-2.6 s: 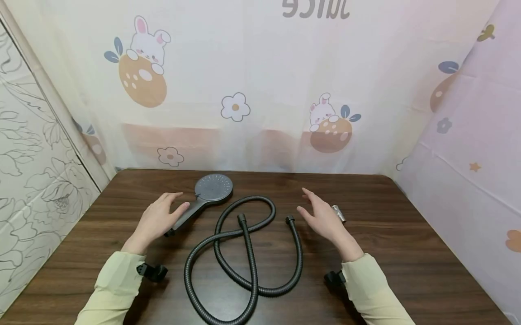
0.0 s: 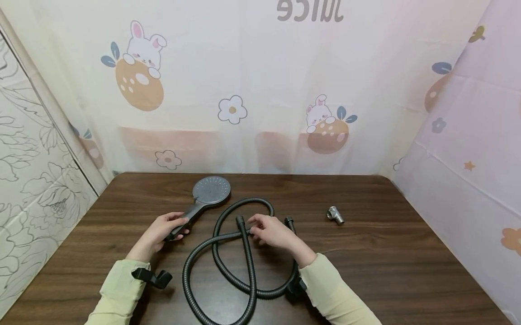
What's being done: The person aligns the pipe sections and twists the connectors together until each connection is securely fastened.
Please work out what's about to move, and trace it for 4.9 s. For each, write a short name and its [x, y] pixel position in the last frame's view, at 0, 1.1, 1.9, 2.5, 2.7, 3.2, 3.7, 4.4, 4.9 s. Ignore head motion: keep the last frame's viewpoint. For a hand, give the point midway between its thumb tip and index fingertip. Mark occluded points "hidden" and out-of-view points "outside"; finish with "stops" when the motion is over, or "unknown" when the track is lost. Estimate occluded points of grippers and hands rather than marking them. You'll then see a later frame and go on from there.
gray handheld shower head: [202, 202] [203, 202] [203, 202] [201, 196] [197, 191] [204, 185] [205, 182] [208, 176] [211, 170]
dark flexible shower hose: [250, 262] [258, 260] stops
left hand: [192, 216] [195, 216] [200, 214] [205, 212] [205, 210] [209, 205] [212, 202] [219, 197] [222, 192]
right hand: [256, 227] [254, 231] [252, 222] [251, 223] [250, 223] [251, 223] [249, 223] stops

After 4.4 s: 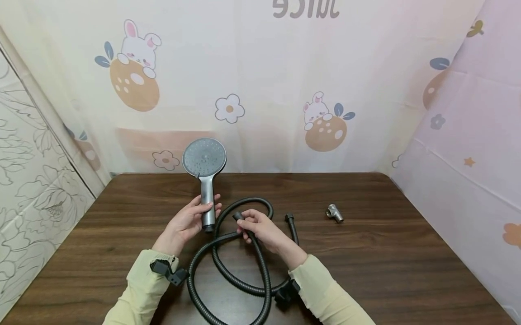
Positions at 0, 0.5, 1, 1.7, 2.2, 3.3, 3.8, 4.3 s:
gray handheld shower head: [206, 176] [208, 170] [209, 168] [209, 169] [211, 170] [212, 167] stops
left hand: [217, 197] [220, 192] [222, 189] [222, 187] [226, 187] [230, 184] stops

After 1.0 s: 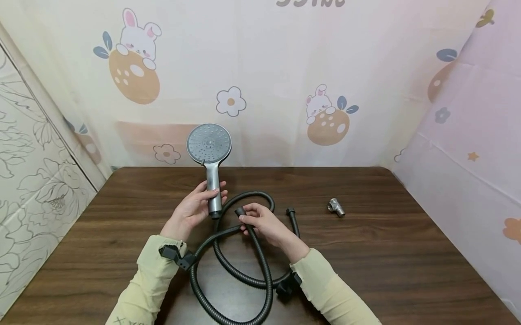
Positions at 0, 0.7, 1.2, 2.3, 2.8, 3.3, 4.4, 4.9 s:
left hand: [224, 184] [224, 181] [227, 182] [231, 178] stops

